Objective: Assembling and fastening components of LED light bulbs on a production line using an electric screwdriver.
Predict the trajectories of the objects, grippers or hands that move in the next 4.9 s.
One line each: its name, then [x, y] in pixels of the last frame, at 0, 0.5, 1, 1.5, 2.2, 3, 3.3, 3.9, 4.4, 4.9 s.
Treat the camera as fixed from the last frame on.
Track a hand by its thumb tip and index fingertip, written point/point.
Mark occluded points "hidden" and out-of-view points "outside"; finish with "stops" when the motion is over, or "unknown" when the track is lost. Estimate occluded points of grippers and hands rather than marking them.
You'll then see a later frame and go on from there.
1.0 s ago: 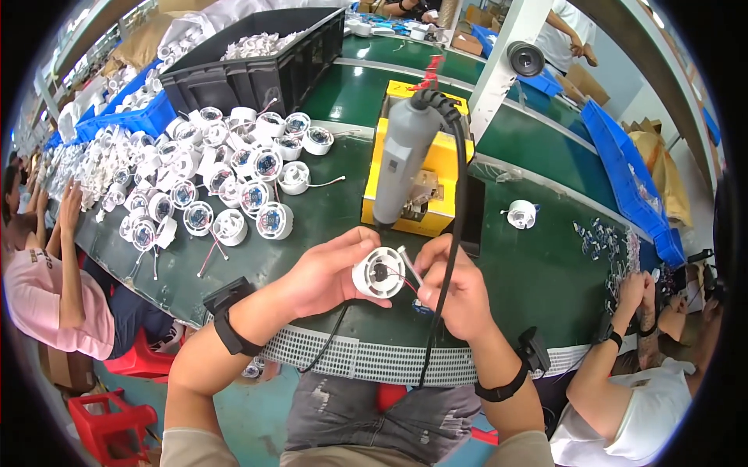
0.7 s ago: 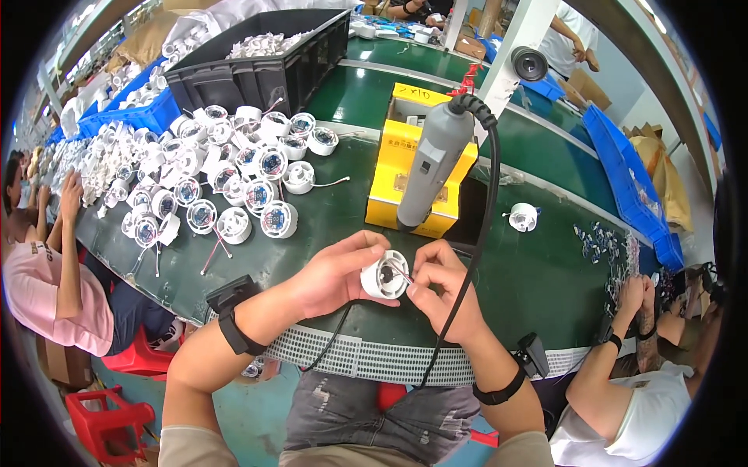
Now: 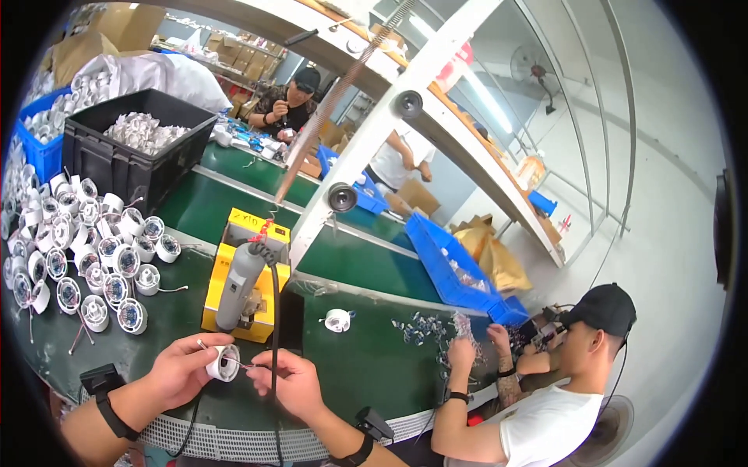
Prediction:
white round lamp housing with wired circuit board: [223, 363] [235, 362] [242, 363] [244, 363] [238, 364] [238, 362] [237, 360] [231, 355] [231, 356] [158, 294]
grey electric screwdriver: [240, 284] [240, 284] [240, 284] [250, 286] [297, 261] [291, 254] [291, 254] [262, 307] [261, 309] [220, 265]
left hand: [213, 346]/[228, 340] [234, 350]/[250, 342] [245, 360]/[252, 330] [248, 359]/[257, 347] [240, 358]/[246, 351] [241, 356]/[247, 352] [237, 352]/[243, 348] [234, 348]/[239, 343] [233, 349]/[237, 345] [164, 304]/[157, 284]
right hand: [251, 373]/[250, 358] [251, 365]/[254, 356] [249, 363]/[250, 348] [252, 305]/[276, 270] [303, 252]/[312, 237] [296, 250]/[302, 236] [290, 251]/[296, 239] [276, 304]/[277, 280] [262, 313]/[263, 289] [298, 324]/[306, 303]

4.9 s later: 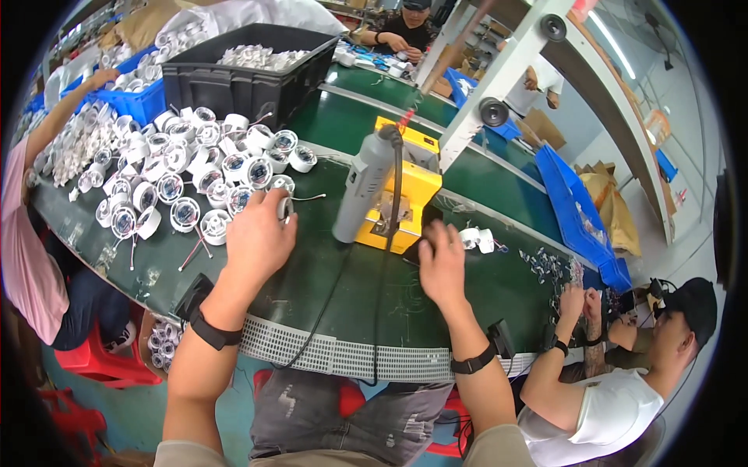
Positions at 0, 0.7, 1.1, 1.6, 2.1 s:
white round lamp housing with wired circuit board: [470, 238] [469, 240] [377, 278] [360, 274] [360, 283]
left hand: [288, 217]/[282, 197] [305, 219]/[307, 200] [361, 268]/[375, 264] [362, 295]/[370, 255] [360, 267]/[368, 258]
right hand: [428, 242]/[438, 221] [468, 241]/[480, 238] [368, 288]/[394, 273] [388, 278]/[384, 278] [372, 285]/[377, 294]

